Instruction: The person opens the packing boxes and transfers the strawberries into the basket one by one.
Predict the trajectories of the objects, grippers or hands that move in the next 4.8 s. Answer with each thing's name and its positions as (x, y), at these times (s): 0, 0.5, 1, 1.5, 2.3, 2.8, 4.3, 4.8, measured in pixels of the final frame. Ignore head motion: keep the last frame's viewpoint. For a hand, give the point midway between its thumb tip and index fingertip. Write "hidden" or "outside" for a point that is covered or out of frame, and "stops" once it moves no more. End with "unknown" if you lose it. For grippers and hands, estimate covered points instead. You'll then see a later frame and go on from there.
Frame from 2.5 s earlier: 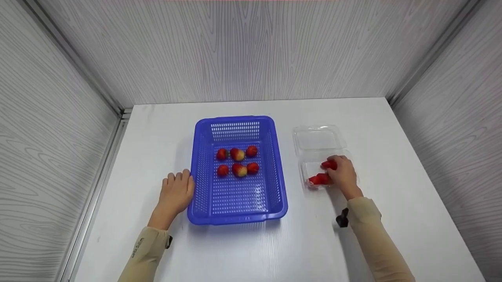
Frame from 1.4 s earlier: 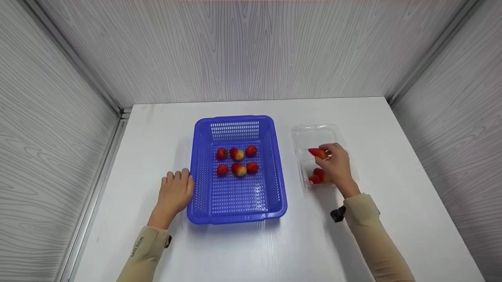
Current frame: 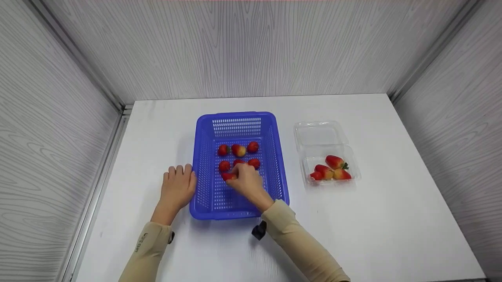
strawberry with green leaves: (335, 162) (335, 162) (335, 162) (335, 162) (335, 162) hidden (331, 159) (327, 149)
right hand: (228, 175) (226, 183) (225, 178) (224, 178) (258, 154) (315, 141) (327, 155) (324, 146)

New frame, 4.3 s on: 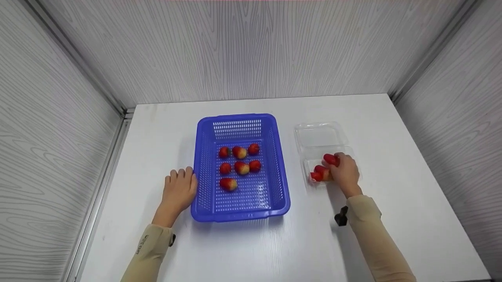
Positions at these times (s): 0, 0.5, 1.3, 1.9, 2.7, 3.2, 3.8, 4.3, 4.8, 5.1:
strawberry with green leaves: (332, 160) (328, 150) (294, 151) (265, 161) (245, 179) (244, 182) stops
right hand: (328, 156) (324, 147) (290, 148) (262, 158) (245, 177) (244, 177) (244, 175) (265, 159) (310, 156) (321, 166)

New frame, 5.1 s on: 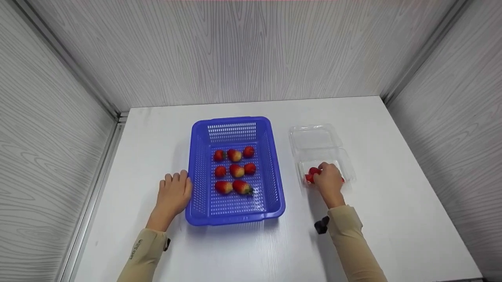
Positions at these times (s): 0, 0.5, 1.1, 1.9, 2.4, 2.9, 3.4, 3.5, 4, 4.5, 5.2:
red and yellow strawberry: (315, 172) (313, 171) (315, 170) (316, 163) (308, 160) (288, 160) (272, 163) (269, 165) (256, 173) (254, 177) (251, 183)
right hand: (316, 168) (315, 168) (313, 166) (314, 159) (304, 156) (285, 155) (268, 159) (265, 161) (255, 170) (254, 179) (248, 180)

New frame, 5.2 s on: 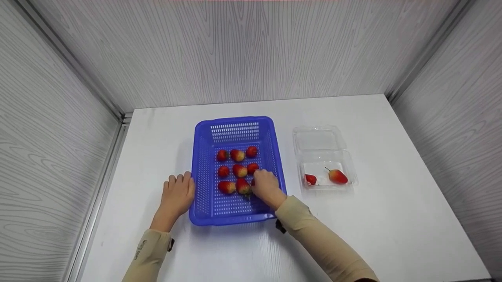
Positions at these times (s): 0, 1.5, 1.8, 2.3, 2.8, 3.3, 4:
small red strawberry: (311, 179) (311, 179) (311, 179) (311, 180) (311, 180) (313, 175) (317, 159)
right hand: (251, 180) (304, 158) (307, 171) (307, 176) (306, 175) (308, 170) (312, 153)

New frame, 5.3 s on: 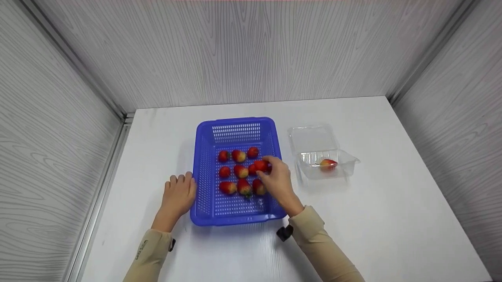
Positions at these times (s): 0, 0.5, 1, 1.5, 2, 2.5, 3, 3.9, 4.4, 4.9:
small red strawberry: (262, 165) (246, 182) (235, 195) (234, 202) stops
right hand: (257, 161) (241, 175) (231, 193) (232, 195) (230, 198) (229, 198) (230, 197) (272, 149) (321, 144) (323, 160)

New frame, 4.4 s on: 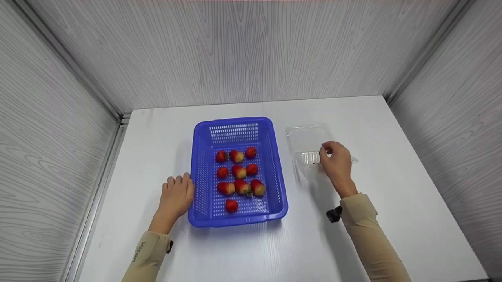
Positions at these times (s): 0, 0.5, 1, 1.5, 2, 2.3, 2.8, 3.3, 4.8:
strawberry with thin stem: (326, 165) (325, 166) (321, 169) (321, 172) (320, 175) (318, 177) (316, 174) (316, 164) (274, 169)
right hand: (319, 144) (321, 160) (315, 163) (315, 168) (313, 172) (314, 175) (313, 172) (313, 161) (270, 166)

